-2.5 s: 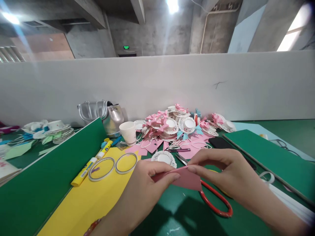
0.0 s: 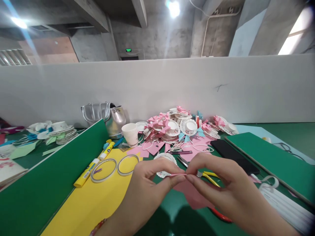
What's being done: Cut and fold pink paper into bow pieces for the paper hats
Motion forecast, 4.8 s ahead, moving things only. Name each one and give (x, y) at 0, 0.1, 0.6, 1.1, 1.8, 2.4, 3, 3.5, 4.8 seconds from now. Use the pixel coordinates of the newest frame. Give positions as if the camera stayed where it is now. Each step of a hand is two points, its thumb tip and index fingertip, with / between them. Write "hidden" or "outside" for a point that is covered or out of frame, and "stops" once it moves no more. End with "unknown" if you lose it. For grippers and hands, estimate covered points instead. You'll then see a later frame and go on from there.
pink paper sheet: (191, 188) (190, 185) (189, 178) (189, 178) (185, 173) (182, 186) (170, 159) (176, 177) (177, 182)
left hand: (184, 175)/(189, 180) (183, 174)/(190, 178) (176, 168)/(180, 172) (178, 174)/(184, 174) (166, 177)/(185, 177) (185, 181)/(177, 146) (161, 159)/(158, 164) (178, 182)/(177, 181) (179, 194)/(178, 204)
right hand: (189, 174)/(190, 184) (190, 175)/(191, 185) (193, 172)/(189, 178) (188, 173)/(186, 182) (189, 174)/(186, 177) (195, 171)/(185, 182) (187, 164)/(186, 163) (194, 167)/(191, 171) (191, 176)/(195, 188)

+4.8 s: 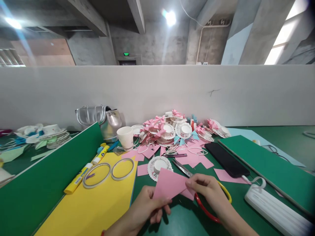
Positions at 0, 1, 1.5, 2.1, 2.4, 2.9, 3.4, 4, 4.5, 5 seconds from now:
pink paper sheet: (171, 186) (177, 211) (171, 216) (184, 205) (175, 209) (172, 207) (172, 208) (175, 204) (173, 211) (170, 210)
scissors with red and yellow handles: (195, 182) (195, 182) (195, 182) (195, 182) (195, 182) (194, 179) (170, 169) (97, 199) (99, 201) (99, 201)
left hand: (173, 198)/(171, 209) (178, 194)/(178, 201) (154, 199)/(155, 206) (186, 210)/(188, 200) (170, 195)/(173, 202) (180, 206)/(178, 210) (180, 218)/(186, 210) (178, 217)/(183, 203) (171, 209)/(172, 200) (158, 196)/(159, 202)
right hand: (185, 180)/(189, 191) (184, 198)/(183, 210) (194, 205)/(190, 213) (193, 200)/(189, 207) (196, 198)/(194, 206) (214, 197)/(202, 181) (192, 186)/(186, 180) (124, 194)/(122, 195) (188, 212)/(183, 202) (184, 193)/(184, 205)

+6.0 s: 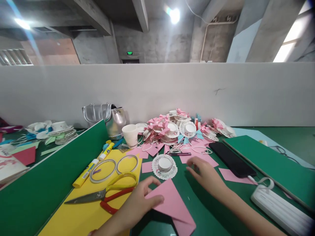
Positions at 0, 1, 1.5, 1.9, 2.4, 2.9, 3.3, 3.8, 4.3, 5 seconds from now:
pink paper sheet: (171, 203) (167, 190) (166, 207) (170, 211) (172, 210) (169, 201) (170, 200) (170, 200) (169, 199) (173, 204)
pink craft knife: (181, 154) (185, 172) (190, 176) (195, 185) (196, 206) (197, 199) (197, 205) (197, 205) (199, 203) (204, 200)
left hand: (163, 197)/(162, 190) (157, 192)/(165, 193) (157, 214)/(157, 176) (171, 199)/(173, 203) (168, 194)/(172, 195) (180, 218)/(180, 195) (188, 232)/(182, 201) (188, 233)/(185, 206) outside/(186, 207) (175, 213)/(177, 196)
right hand: (188, 165)/(187, 167) (185, 176)/(188, 174) (191, 179)/(193, 179) (200, 191)/(198, 190) (203, 211)/(200, 213) (198, 203)/(195, 203) (198, 205)/(198, 211) (196, 204)/(198, 210) (199, 200)/(204, 210) (207, 201)/(205, 205)

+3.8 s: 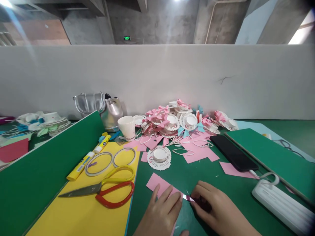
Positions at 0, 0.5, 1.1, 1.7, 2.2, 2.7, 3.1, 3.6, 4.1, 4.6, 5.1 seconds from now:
pink paper sheet: (166, 195) (166, 194) (170, 200) (171, 207) (168, 208) (173, 208) (174, 204) (174, 201) (174, 200) (177, 202) (179, 205)
pink craft knife: (195, 201) (198, 199) (203, 198) (202, 214) (202, 210) (200, 213) (201, 211) (203, 210) (200, 206) (197, 202) (201, 205)
left hand: (185, 229)/(183, 202) (184, 233)/(183, 202) (172, 209)/(175, 192) (168, 201)/(171, 202) (160, 196)/(167, 202) (172, 202)/(177, 206) (182, 215)/(182, 211) (177, 215)/(182, 202) (177, 216)/(182, 205) (181, 216)/(186, 206) (186, 218)/(191, 211)
right hand: (194, 200)/(196, 206) (198, 195)/(202, 206) (206, 198)/(203, 201) (203, 212)/(201, 219) (202, 209)/(201, 215) (201, 212)/(197, 218) (201, 209)/(198, 214) (204, 210)/(202, 216) (202, 207)/(201, 214) (195, 202)/(195, 209) (204, 205)/(201, 210)

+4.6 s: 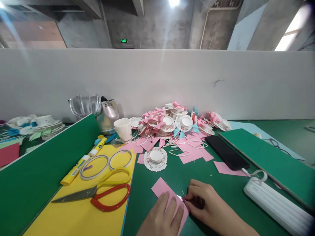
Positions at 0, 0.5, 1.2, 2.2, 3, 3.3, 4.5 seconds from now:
pink paper sheet: (172, 202) (175, 205) (179, 209) (180, 211) (180, 211) (181, 211) (181, 214)
pink craft knife: (191, 201) (195, 203) (191, 198) (193, 201) (188, 195) (184, 191) (187, 193)
left hand: (177, 216)/(181, 206) (182, 218)/(186, 211) (189, 229)/(184, 208) (188, 235)/(184, 208) (189, 235)/(184, 207) (188, 233)/(184, 208) (179, 220)/(176, 198)
right hand: (190, 201)/(190, 208) (198, 204)/(196, 209) (190, 197)/(189, 204) (192, 200)/(191, 205) (184, 191)/(184, 198) (181, 189)/(180, 194) (184, 189)/(182, 195)

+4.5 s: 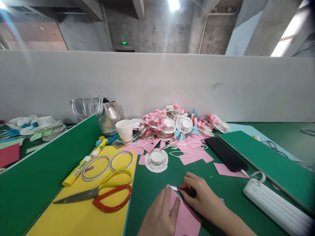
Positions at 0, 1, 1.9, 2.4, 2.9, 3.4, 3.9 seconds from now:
pink paper sheet: (183, 214) (178, 213) (161, 186) (172, 185) (166, 185) (169, 191) (175, 174)
pink craft knife: (190, 193) (188, 185) stops
pink paper offcut strip: hidden (190, 224) (194, 145) (198, 148) stops
left hand: (181, 220)/(178, 198) outside/(173, 189) (161, 179)/(161, 183) (178, 204)/(163, 172) (165, 180)/(164, 174) (166, 183)/(168, 174) (164, 183)/(168, 182)
right hand: (185, 190)/(184, 195) (193, 222)/(183, 205) (190, 152)/(192, 151) (178, 186)/(185, 199) (182, 185)/(194, 192) (186, 199)/(174, 191) (183, 186)/(181, 191)

